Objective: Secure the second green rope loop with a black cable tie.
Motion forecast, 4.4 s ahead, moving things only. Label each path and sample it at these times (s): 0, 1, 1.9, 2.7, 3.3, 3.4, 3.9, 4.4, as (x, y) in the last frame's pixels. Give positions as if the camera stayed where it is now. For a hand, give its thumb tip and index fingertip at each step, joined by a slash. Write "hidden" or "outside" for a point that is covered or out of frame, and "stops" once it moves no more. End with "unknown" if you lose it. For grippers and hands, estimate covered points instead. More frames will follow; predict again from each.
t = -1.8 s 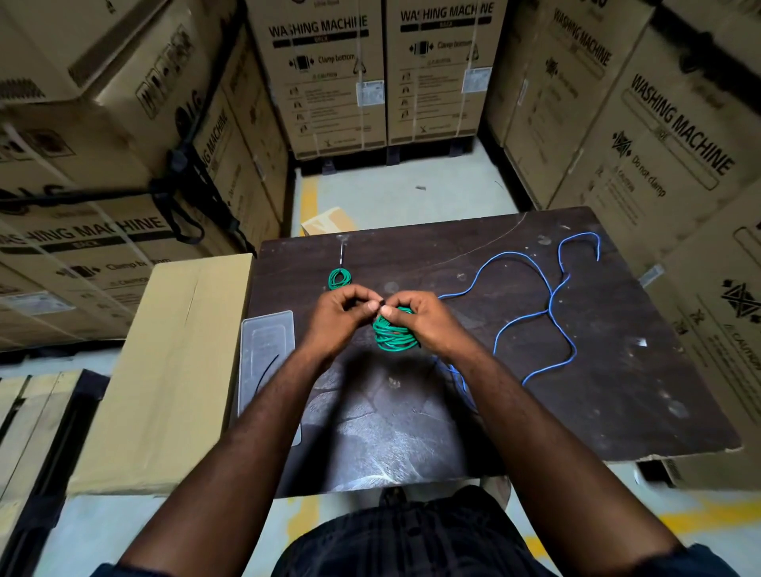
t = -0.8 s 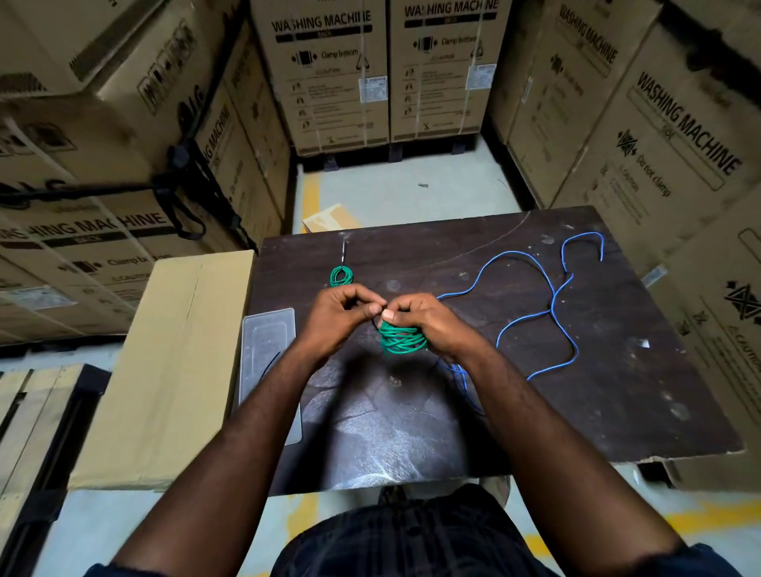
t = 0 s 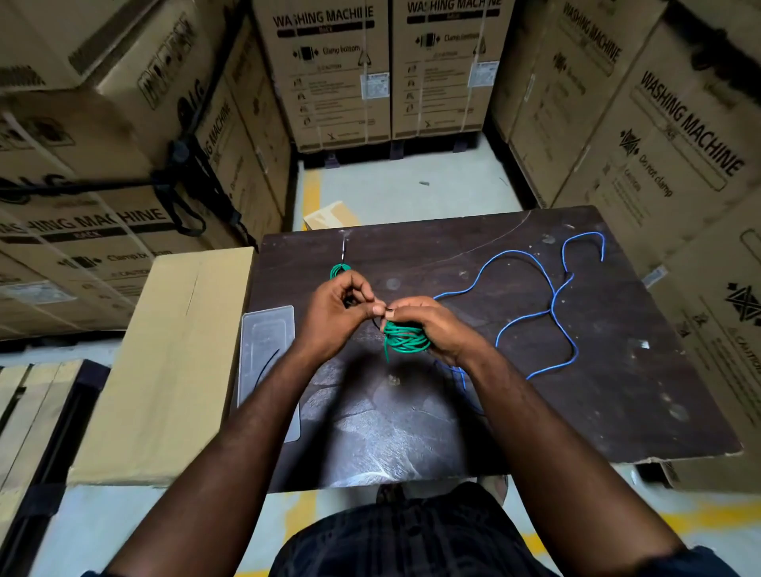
green rope coil: (405, 337) (397, 329) (391, 309) (392, 316) (390, 316) (398, 314) (390, 312) (402, 310)
black cable tie: (380, 309) (379, 294) (375, 276) (367, 281) (371, 288) (378, 285) (375, 281) (383, 293)
left hand: (384, 309)/(371, 296) (362, 286)/(366, 289) (343, 258)/(352, 262) (336, 254)/(348, 261) (357, 279)/(354, 267) (359, 258)/(356, 248) (357, 243)/(367, 250) (368, 260)/(375, 264)
right hand: (387, 319)/(380, 325) (384, 301)/(385, 313) (395, 285)/(393, 289) (393, 293)/(396, 295) (393, 291)/(396, 296) (403, 288)/(405, 292) (384, 303)/(385, 288) (397, 304)/(387, 295)

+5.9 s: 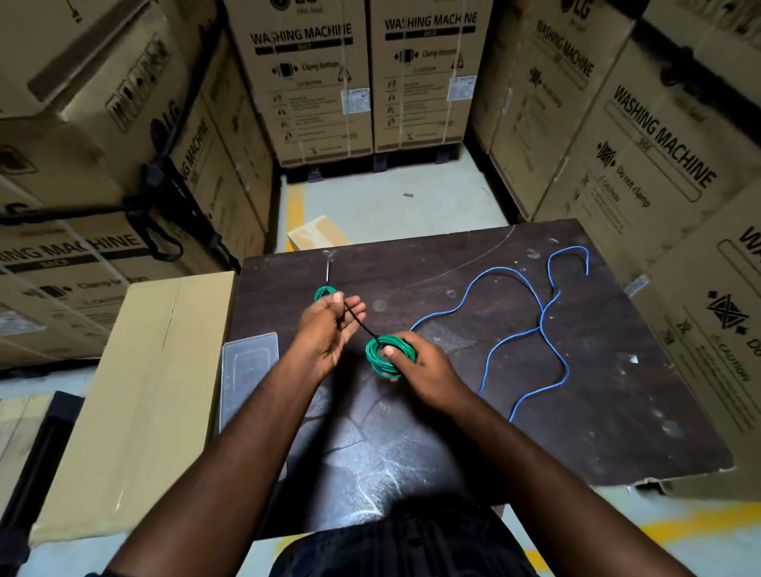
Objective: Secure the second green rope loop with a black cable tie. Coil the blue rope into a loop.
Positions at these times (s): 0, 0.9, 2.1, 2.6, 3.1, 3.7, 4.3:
green rope coil: (388, 357) (380, 320) (356, 295) stops
black cable tie: (360, 322) (377, 284) (357, 265) stops
blue rope: (527, 330) (527, 330) (527, 330) (527, 330) (527, 330) (527, 330) (505, 352)
left hand: (341, 296)/(349, 295) (353, 309)/(357, 308) (348, 306)/(342, 297) (340, 312)/(338, 305) (359, 351)/(358, 341) (435, 390)/(434, 380) (454, 398)/(441, 386)
right hand: (383, 350)/(382, 345) (384, 321)/(387, 322) (366, 298)/(367, 298) (370, 298)/(374, 297) (403, 323)/(401, 320) (471, 380)/(473, 388) (496, 425)/(486, 422)

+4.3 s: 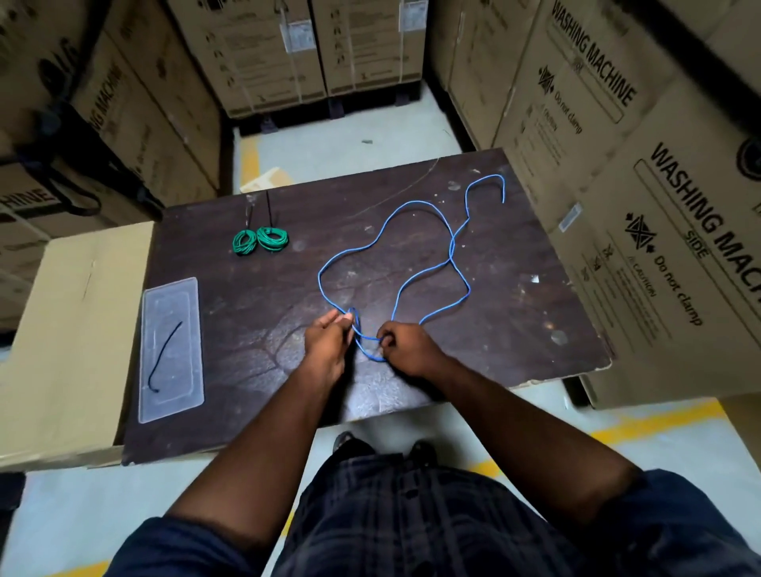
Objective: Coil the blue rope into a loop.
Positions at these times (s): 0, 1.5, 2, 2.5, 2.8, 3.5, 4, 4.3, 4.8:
blue rope: (410, 278) (398, 300) (396, 316) (402, 340) (404, 335) (423, 303) (400, 324) (396, 321) (388, 326)
left hand: (351, 321)/(343, 312) (365, 268)/(379, 271) unknown
right hand: (389, 342)/(382, 341) (403, 307)/(385, 287) (386, 312)/(353, 280) (400, 252)/(407, 260) (433, 210)/(421, 217) (430, 227)/(407, 225) (399, 259)/(391, 279) (402, 256)/(397, 300) (419, 235)/(449, 261)

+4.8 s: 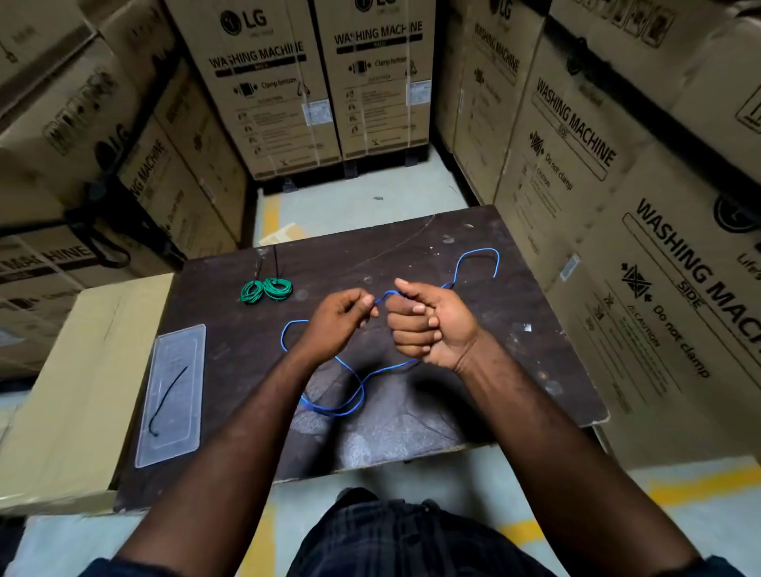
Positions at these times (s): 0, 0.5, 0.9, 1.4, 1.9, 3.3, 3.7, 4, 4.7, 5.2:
blue rope: (371, 372) (379, 377) (381, 383) (368, 362) (369, 351) (386, 368) (380, 381) (373, 381) (364, 379) (362, 372)
left hand: (373, 296)/(375, 315) (379, 324)/(378, 346) (391, 332)/(386, 348) (376, 288)/(368, 295) (375, 272)/(360, 271) (371, 337)/(371, 360) (368, 334)/(367, 351) (358, 315)/(352, 337) (361, 270)/(363, 282) (362, 300)/(358, 318)
right hand: (389, 287)/(414, 311) (429, 238)/(447, 254) (418, 259)/(410, 252) (399, 302)/(384, 300) (380, 324)/(381, 359) (391, 326)/(370, 285) (386, 327)/(368, 303) (378, 333)/(377, 300) (373, 322)/(360, 349) (382, 278)/(357, 309)

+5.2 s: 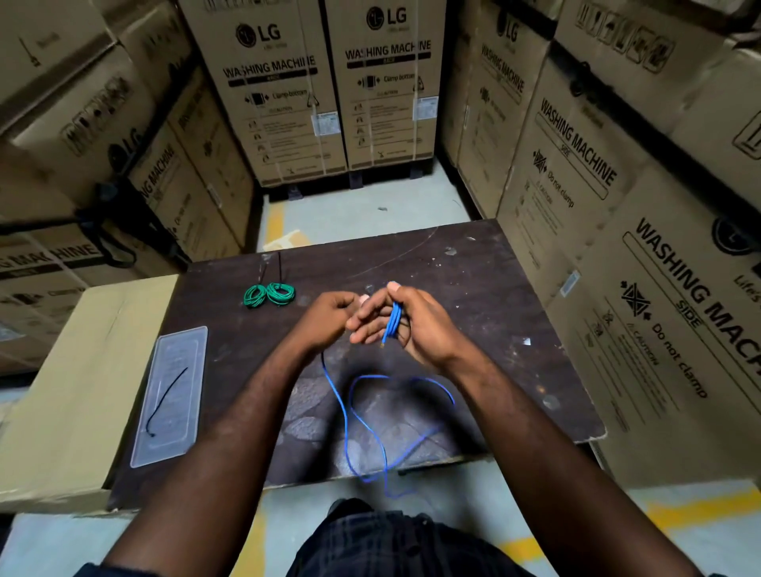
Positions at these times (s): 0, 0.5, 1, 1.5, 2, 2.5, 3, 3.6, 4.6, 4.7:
blue rope: (363, 378) (394, 290) (391, 291) (376, 264) (364, 263) (341, 232) (324, 217) (306, 249) (314, 262) (314, 255)
left hand: (364, 308)/(360, 325) (379, 306)/(382, 332) (374, 282)/(373, 308) (373, 223)/(358, 240) (353, 208)/(347, 227) (327, 234)/(333, 246) (313, 253)/(318, 269) (275, 240)/(276, 255) (298, 252)/(292, 269) (300, 258)/(298, 274)
right hand: (386, 285)/(360, 315) (412, 234)/(381, 240) (394, 259)/(377, 269) (366, 271)/(361, 304) (360, 233)/(347, 273) (338, 189)/(313, 212) (329, 184)/(312, 190) (311, 227)/(294, 247) (302, 222)/(285, 253) (305, 215)/(281, 241)

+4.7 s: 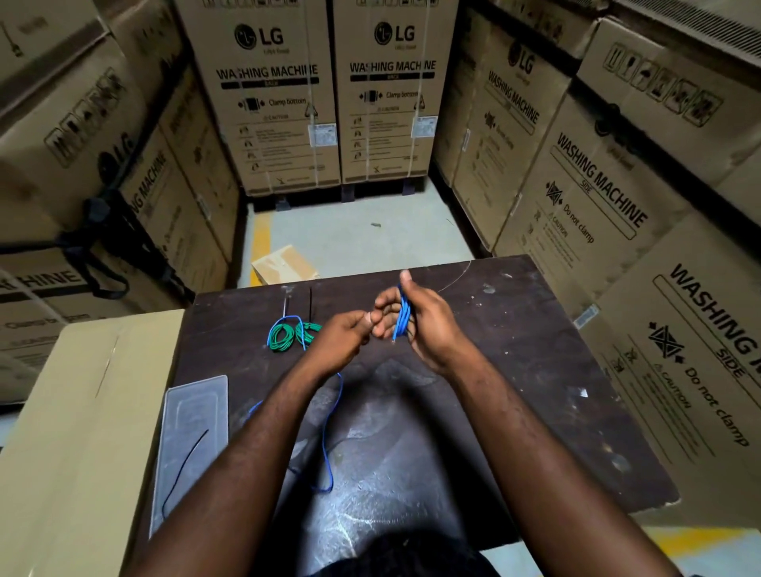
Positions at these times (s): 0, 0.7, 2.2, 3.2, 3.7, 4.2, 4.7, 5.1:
blue rope: (402, 318) (392, 289) (382, 336) (407, 305) (391, 327) (395, 355) (410, 325) (402, 307)
left hand: (374, 316)/(375, 336) (364, 339)/(366, 364) (350, 296)/(346, 323) (384, 352)/(382, 371) (380, 335)/(377, 358) (363, 306)/(359, 328) (375, 326)/(370, 353) (374, 346)/(373, 369)
right hand: (400, 274)/(375, 306) (372, 282)/(366, 272) (369, 305)/(370, 340) (392, 293)/(387, 286) (380, 307)/(370, 343) (384, 318)/(387, 371) (408, 286)/(406, 332) (412, 266)/(387, 286)

